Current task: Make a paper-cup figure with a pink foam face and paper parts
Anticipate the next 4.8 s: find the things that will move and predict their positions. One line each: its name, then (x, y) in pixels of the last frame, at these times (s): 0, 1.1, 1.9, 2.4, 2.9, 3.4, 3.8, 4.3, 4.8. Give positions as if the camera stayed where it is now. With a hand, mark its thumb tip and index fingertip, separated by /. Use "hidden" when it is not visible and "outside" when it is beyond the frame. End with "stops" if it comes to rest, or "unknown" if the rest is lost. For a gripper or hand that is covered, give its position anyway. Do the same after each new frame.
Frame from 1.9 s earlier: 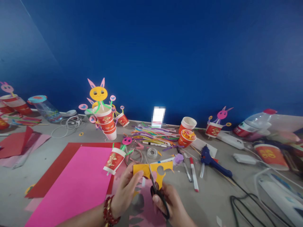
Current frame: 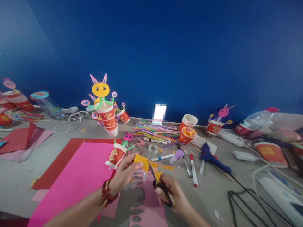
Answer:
yellow paper strip with cut-out holes: (150, 165) (145, 165) (142, 161) stops
left hand: (142, 162)/(143, 165) (142, 163)/(142, 166) (143, 161)/(145, 158) (146, 167)/(148, 160) (145, 165)/(149, 160) (144, 165)/(148, 163) (144, 165)/(146, 166) (144, 165)/(145, 167) (143, 164)/(139, 170)

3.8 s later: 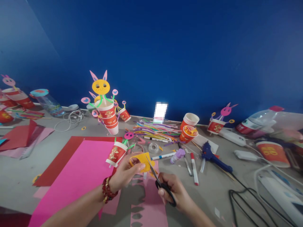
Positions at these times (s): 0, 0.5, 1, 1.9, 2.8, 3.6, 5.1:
yellow paper strip with cut-out holes: (143, 161) (143, 162) (143, 161) (145, 158) (148, 156) (149, 156) (155, 158)
left hand: (145, 164)/(147, 165) (145, 164)/(146, 166) (144, 163)/(140, 168) (148, 164)/(142, 172) (146, 163)/(142, 169) (145, 161)/(142, 167) (147, 164)/(144, 173)

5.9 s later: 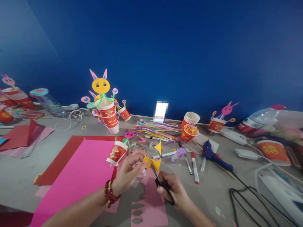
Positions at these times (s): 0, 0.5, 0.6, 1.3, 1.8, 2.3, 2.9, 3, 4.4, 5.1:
yellow paper strip with cut-out holes: (157, 160) (157, 161) (157, 161) (158, 162) (158, 164) (159, 169) (160, 170) (160, 170) (155, 171) (154, 173)

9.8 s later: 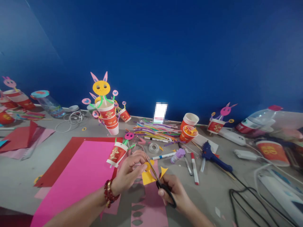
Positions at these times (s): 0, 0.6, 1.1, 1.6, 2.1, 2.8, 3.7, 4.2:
black-handled scissors: (160, 183) (159, 183) (163, 178) (167, 176) (169, 182) (177, 188) (185, 199) (185, 199)
yellow paper strip with cut-out holes: (150, 176) (150, 176) (152, 175) (154, 176) (147, 163) (151, 166) (150, 194) (179, 197)
small yellow paper circle: hidden hidden (146, 166) hidden hidden hidden hidden (153, 177)
left hand: (147, 163)/(145, 171) (147, 163)/(144, 171) (146, 163)/(145, 172) (151, 169)/(150, 177) (141, 156)/(142, 159) (146, 160)/(146, 165) (150, 165)/(149, 173) (152, 173)/(152, 176)
right hand: (159, 191)/(165, 191) (159, 192)/(165, 191) (161, 184)/(166, 185) (159, 187)/(161, 183) (161, 188)/(171, 187) (191, 200)/(184, 188) (160, 197)/(152, 194) (192, 191)/(189, 191)

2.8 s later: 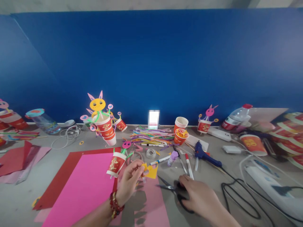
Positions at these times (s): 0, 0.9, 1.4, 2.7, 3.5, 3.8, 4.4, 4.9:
black-handled scissors: (175, 190) (178, 196) stops
yellow paper strip with cut-out holes: (150, 172) (150, 198) (177, 197) (162, 185) (160, 176) (158, 174) (173, 127) (161, 147)
left hand: (144, 166)/(144, 172) (148, 171)/(148, 179) (151, 179)/(151, 182) (146, 167)/(155, 176) (142, 166)/(144, 158) (141, 163)/(141, 153) (141, 165)/(143, 163) (145, 168)/(148, 168)
right hand: (189, 199)/(182, 189) (158, 199)/(151, 197) (186, 189)/(183, 190) (181, 182)/(176, 176) (179, 176)/(174, 172) (175, 177)/(171, 170) (182, 133)/(179, 132) (182, 178)/(179, 176)

